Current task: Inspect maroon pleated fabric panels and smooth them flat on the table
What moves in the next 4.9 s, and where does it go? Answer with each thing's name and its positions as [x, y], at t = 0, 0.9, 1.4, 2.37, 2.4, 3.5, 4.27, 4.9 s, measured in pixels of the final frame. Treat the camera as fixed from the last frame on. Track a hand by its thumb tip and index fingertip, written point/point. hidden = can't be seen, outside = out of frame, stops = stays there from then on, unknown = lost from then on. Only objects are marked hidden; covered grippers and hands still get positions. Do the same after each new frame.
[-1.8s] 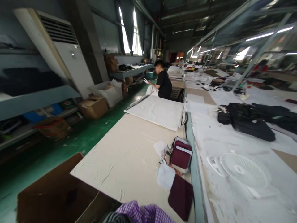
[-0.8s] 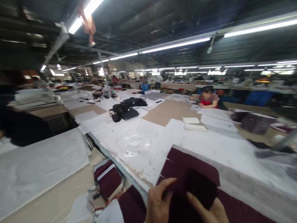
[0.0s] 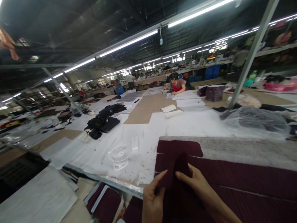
maroon pleated fabric panel: [179, 191] [177, 193] [175, 194] [176, 191] [176, 190] [167, 192] [169, 192] [166, 188]
left hand: [166, 179]/[166, 172] [166, 179]/[166, 169] [163, 180]/[164, 171] [161, 178]/[163, 180] [158, 177]/[162, 182] [158, 182]/[157, 170] [161, 185]/[157, 168] [158, 183]/[155, 167]
right hand: [174, 176]/[172, 168] [177, 173]/[177, 162] [176, 178]/[175, 166] [176, 176]/[175, 166] [176, 176]/[175, 165] [171, 187]/[172, 181] [172, 182]/[171, 176] [174, 177]/[172, 173]

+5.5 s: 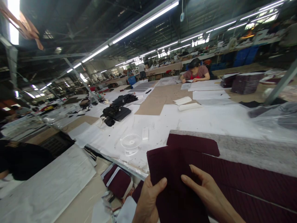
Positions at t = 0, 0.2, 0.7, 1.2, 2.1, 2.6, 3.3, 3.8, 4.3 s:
maroon pleated fabric panel: [175, 185] [175, 185] [174, 186] [172, 186] [175, 188] [170, 183] [169, 187] [168, 189] [171, 197]
left hand: [169, 178]/[165, 161] [168, 178]/[164, 161] [168, 182]/[165, 164] [165, 181]/[163, 164] [169, 185]/[169, 167] [162, 178]/[160, 160] [161, 179]/[159, 163] [162, 183]/[161, 167] [164, 195]/[169, 183]
right hand: [180, 177]/[178, 175] [180, 177]/[181, 175] [184, 178]/[183, 169] [182, 183]/[181, 183] [184, 168]/[180, 154] [180, 174]/[182, 180] [180, 177]/[185, 187] [180, 179]/[186, 189] [184, 181]/[178, 162]

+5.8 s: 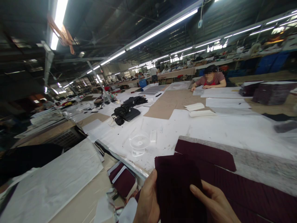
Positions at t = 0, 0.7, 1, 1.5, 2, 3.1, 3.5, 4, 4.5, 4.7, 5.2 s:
maroon pleated fabric panel: [179, 189] [179, 191] [180, 192] [183, 192] [182, 193] [181, 193] [181, 195] [179, 197] [178, 195] [179, 193] [223, 183]
left hand: [158, 168]/[168, 163] [157, 168]/[169, 162] [156, 178]/[169, 171] [175, 184]/[170, 166] [173, 188]/[169, 169] [174, 184]/[170, 168] [173, 186]/[170, 168] [172, 185]/[167, 167] [172, 184]/[167, 167] [173, 183]/[167, 166] [184, 167]/[186, 160]
right hand: [189, 185]/[183, 183] [189, 188]/[181, 183] [190, 191]/[183, 187] [189, 184]/[187, 179] [195, 183]/[191, 169] [192, 177]/[192, 175] [192, 180]/[189, 168] [191, 180]/[200, 194] [193, 180]/[191, 177] [191, 182]/[181, 176] [230, 177]/[225, 174]

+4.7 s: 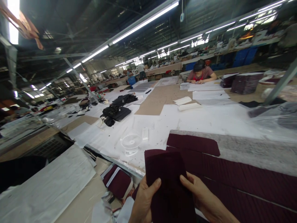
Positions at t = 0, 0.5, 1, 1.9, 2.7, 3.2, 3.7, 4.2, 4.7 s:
maroon pleated fabric panel: [169, 186] [208, 170] [245, 164] [218, 145] stops
left hand: [162, 178]/[157, 161] [174, 160]/[176, 152] [188, 164]/[184, 156] stops
right hand: [179, 174]/[170, 169] [213, 162]/[209, 161] [237, 151]/[236, 154] [208, 138]/[210, 140] [207, 139]/[209, 140] [208, 140]/[208, 140] [208, 140]/[209, 140] [208, 139]/[208, 138] [208, 139]/[207, 137]

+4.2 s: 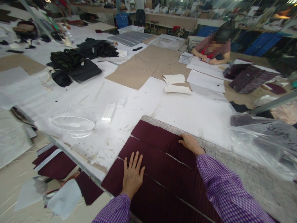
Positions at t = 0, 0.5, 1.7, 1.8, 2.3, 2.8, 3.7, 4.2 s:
right hand: [179, 140]/[180, 138] [179, 140]/[179, 137] [176, 140]/[177, 139] [176, 141]/[177, 139] [177, 141]/[177, 138] [183, 142]/[185, 143] stops

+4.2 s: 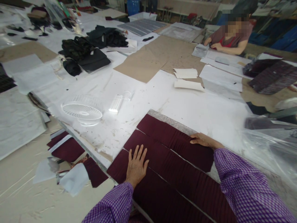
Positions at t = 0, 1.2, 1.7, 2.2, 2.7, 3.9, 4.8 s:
right hand: [189, 141]/[191, 143] [189, 141]/[191, 140] [190, 141]/[188, 141] [188, 151]/[183, 152] [186, 152]/[181, 151] [196, 167]/[193, 165] [168, 136]/[176, 128]

